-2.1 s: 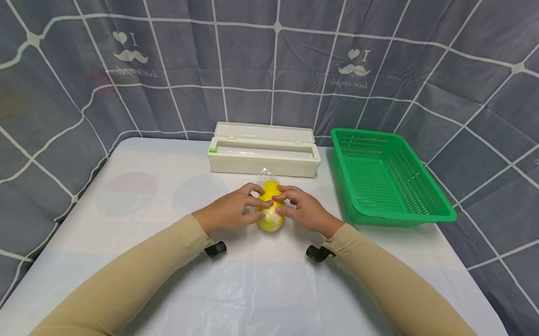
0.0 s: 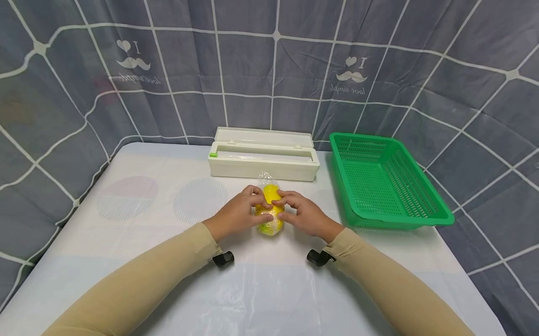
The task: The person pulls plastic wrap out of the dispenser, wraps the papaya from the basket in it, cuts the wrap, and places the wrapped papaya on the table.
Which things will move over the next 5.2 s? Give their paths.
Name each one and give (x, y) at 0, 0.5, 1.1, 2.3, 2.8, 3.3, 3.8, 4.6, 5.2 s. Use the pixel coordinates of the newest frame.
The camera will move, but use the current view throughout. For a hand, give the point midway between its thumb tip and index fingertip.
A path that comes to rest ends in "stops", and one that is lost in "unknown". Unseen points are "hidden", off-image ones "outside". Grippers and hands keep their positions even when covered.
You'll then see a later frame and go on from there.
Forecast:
left hand: (268, 216) (268, 214) (267, 212) (258, 199) (254, 204) (253, 211) (249, 219) (258, 228) (259, 222)
right hand: (273, 211) (274, 206) (272, 205) (275, 212) (276, 212) (273, 215) (272, 210) (273, 213) (268, 224)

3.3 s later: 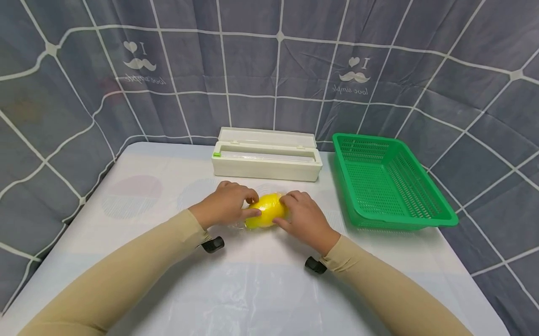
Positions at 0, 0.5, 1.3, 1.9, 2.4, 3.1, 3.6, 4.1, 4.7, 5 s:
left hand: (256, 210) (252, 218) (261, 227) (262, 221) (260, 216) (261, 209) (262, 211) (263, 199) (265, 204) (265, 206)
right hand: (275, 214) (274, 209) (276, 212) (270, 223) (270, 217) (269, 208) (268, 203) (268, 196) (269, 201) (271, 202)

